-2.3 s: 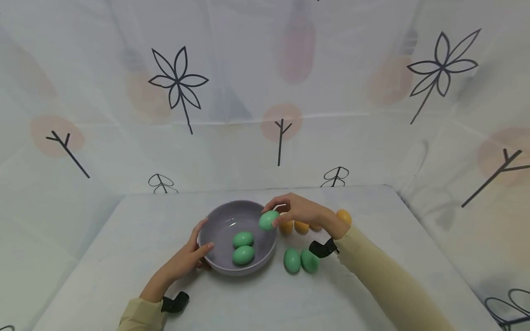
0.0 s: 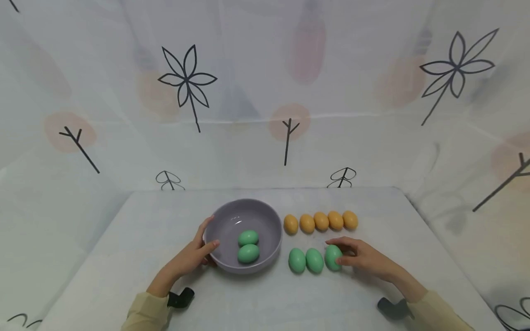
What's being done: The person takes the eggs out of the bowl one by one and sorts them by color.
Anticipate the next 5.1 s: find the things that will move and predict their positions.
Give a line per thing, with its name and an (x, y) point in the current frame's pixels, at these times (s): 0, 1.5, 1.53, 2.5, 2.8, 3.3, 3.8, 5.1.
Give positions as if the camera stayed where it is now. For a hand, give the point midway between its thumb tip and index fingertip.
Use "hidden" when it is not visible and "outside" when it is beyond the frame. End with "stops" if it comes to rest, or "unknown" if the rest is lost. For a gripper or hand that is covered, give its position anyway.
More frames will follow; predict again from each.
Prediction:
right hand: (339, 254) (338, 259) (338, 259) (340, 254) (344, 243) (320, 230) (279, 220) (244, 235)

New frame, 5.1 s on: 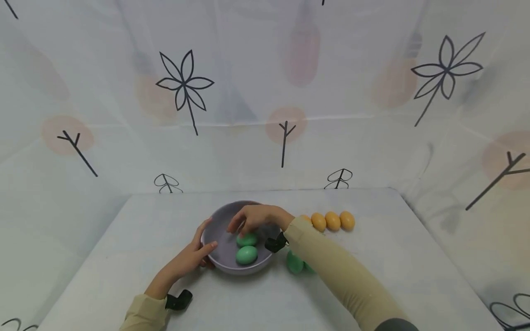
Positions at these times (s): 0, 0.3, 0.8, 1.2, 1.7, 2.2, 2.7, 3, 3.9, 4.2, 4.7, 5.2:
green egg: (247, 239) (247, 239) (246, 240) (242, 232) (248, 221) (270, 206) (304, 201) (321, 203) (353, 229) (349, 240) (344, 252) (342, 253)
right hand: (242, 236) (245, 239) (247, 240) (242, 230) (247, 218) (273, 201) (309, 195) (326, 200) (359, 230) (356, 241) (350, 252) (349, 254)

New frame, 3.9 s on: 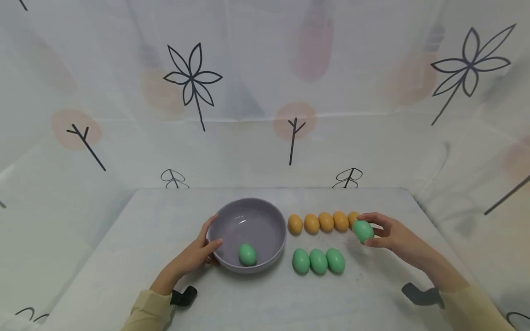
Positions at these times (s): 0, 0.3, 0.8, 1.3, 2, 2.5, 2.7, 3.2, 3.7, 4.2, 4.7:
green egg: (364, 232) (359, 243) (353, 254) (351, 256) stops
right hand: (369, 233) (366, 244) (360, 255) (358, 257) (359, 256) (360, 255) (360, 253) (359, 244) (349, 226) (314, 216) (273, 216)

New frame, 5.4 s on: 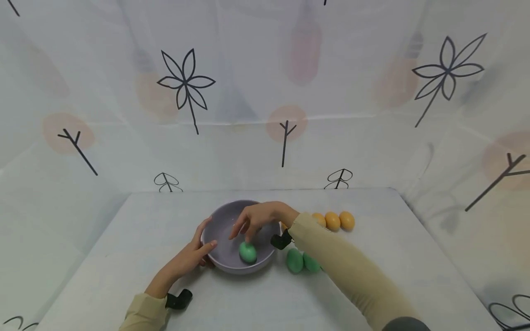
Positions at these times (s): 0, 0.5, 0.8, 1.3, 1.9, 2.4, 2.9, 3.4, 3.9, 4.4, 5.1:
green egg: (248, 252) (249, 254) (249, 255) (248, 252) (248, 235) (261, 221) (296, 214) (336, 218) (361, 230) (370, 239) (365, 248)
right hand: (246, 241) (249, 253) (251, 256) (251, 253) (251, 235) (267, 220) (304, 211) (345, 216) (368, 230) (373, 238) (369, 244)

